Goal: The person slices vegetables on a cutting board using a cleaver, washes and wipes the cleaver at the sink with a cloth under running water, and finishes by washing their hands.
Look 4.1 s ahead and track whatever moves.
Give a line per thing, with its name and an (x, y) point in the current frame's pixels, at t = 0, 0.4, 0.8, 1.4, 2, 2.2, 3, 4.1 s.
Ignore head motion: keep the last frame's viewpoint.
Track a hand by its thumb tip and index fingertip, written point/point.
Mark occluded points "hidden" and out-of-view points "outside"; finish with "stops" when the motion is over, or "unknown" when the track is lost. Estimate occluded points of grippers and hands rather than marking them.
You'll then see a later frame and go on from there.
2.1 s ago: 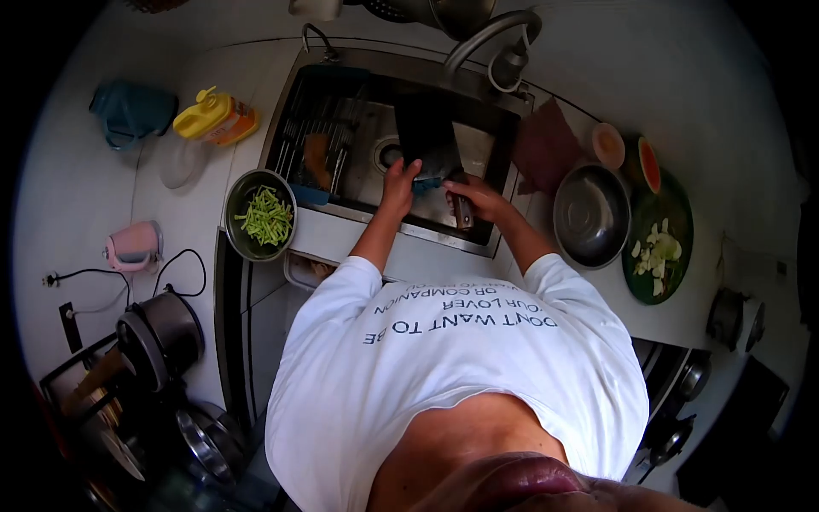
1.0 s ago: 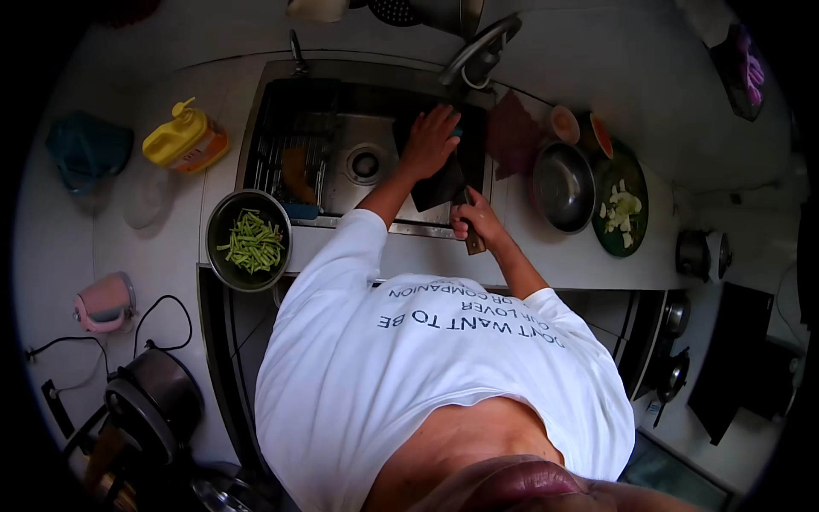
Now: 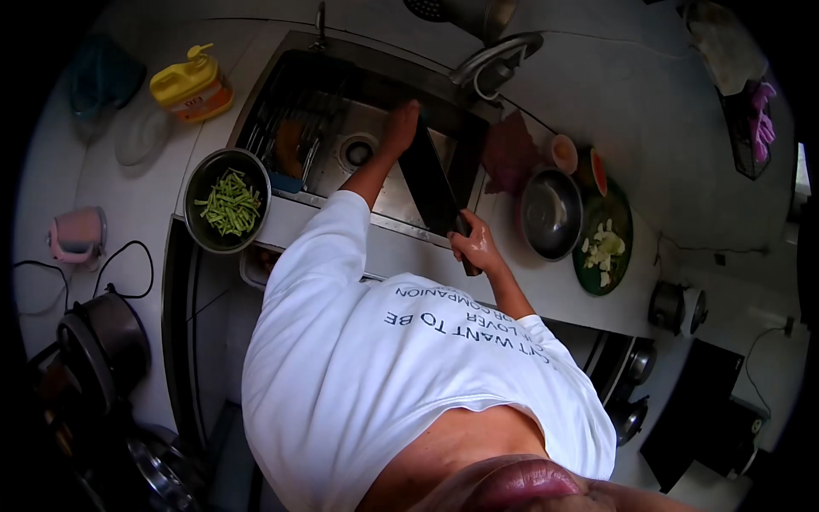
cleaver with wooden handle: (431, 186) (446, 179) (432, 167) (463, 170) (455, 170) (444, 171) (450, 182) (443, 192)
blue dishcloth: hidden hidden hidden (404, 188) (431, 168) (396, 145) hidden (396, 190)
left hand: (419, 105)/(418, 109) (392, 108)/(398, 113) (376, 116)/(425, 118) (384, 155)/(409, 166) (440, 164)/(433, 143) (410, 139)/(401, 133) (388, 134)/(391, 147) (388, 167)/(401, 181)
right hand: (452, 235)/(453, 227) (460, 236)/(462, 226) (450, 215)/(454, 214) (461, 202)/(462, 198) (450, 217)/(454, 210) (449, 224)/(452, 215) (455, 230)/(460, 223) (459, 260)/(464, 231)

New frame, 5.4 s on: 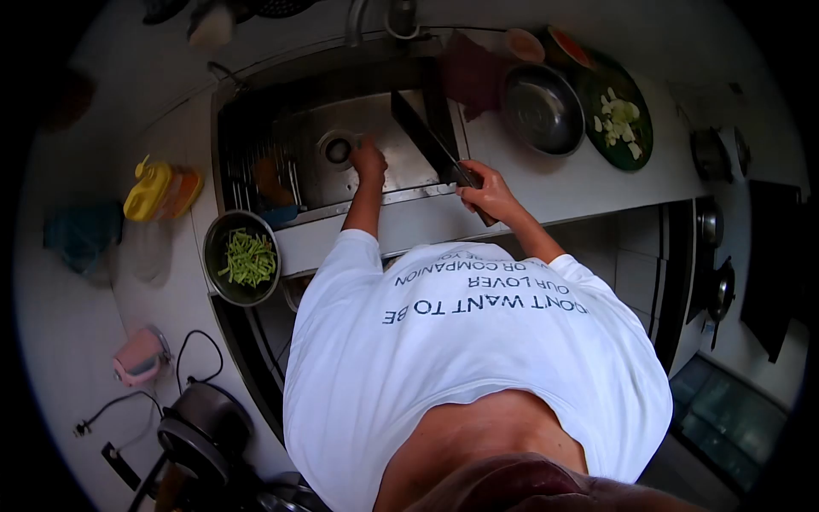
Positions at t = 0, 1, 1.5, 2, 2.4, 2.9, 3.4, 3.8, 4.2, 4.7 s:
cleaver with wooden handle: (429, 142) (467, 138) (491, 173) (595, 167) (583, 127) (541, 99) (550, 102) stops
blue dishcloth: hidden (476, 154) (379, 137) (400, 176) (451, 180) (439, 192) (423, 165) (375, 147) (352, 105) (362, 84)
left hand: (370, 136)/(370, 145) (466, 167)/(479, 141) (374, 135)/(373, 123) (399, 175)/(394, 160) (452, 181)/(443, 169) (439, 193)/(425, 181) (418, 163)/(409, 154) (359, 136)/(366, 129) (330, 99)/(346, 89) (341, 70)/(354, 64)
right hand: (458, 191)/(455, 168) (503, 183)/(499, 172) (532, 239)/(524, 209) (599, 228)/(610, 206) (603, 184)/(606, 162) (573, 147)/(571, 126) (578, 136)/(582, 122) (476, 74)/(469, 71) (427, 49)/(425, 50) (448, 91)/(448, 88)

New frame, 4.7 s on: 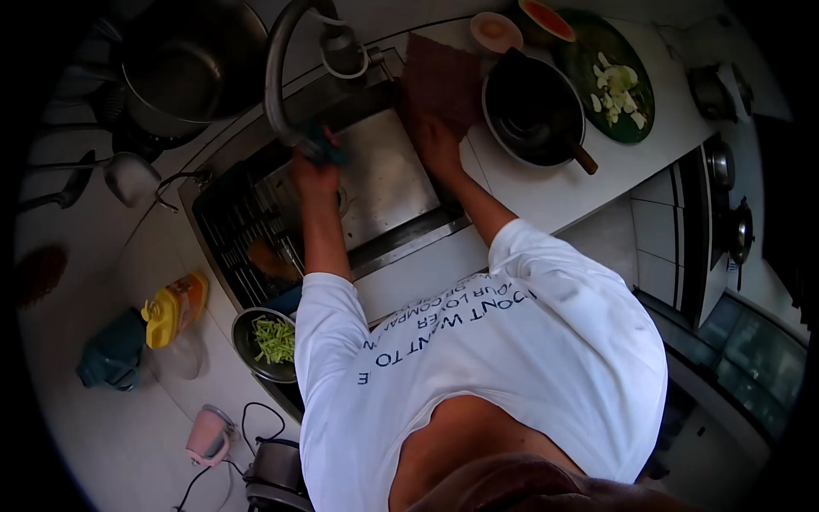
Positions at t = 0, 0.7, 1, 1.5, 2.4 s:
blue dishcloth: (325, 147) (343, 170) (343, 170) (336, 149) hidden
left hand: (296, 140)/(307, 126) (319, 165)/(333, 152) (317, 163)/(330, 151) (342, 161)/(339, 146) (342, 157)/(329, 149)
right hand: (424, 126)/(422, 120) (456, 116)/(459, 120) (426, 155)/(428, 159) (333, 132)/(319, 138) (336, 137)/(319, 151)

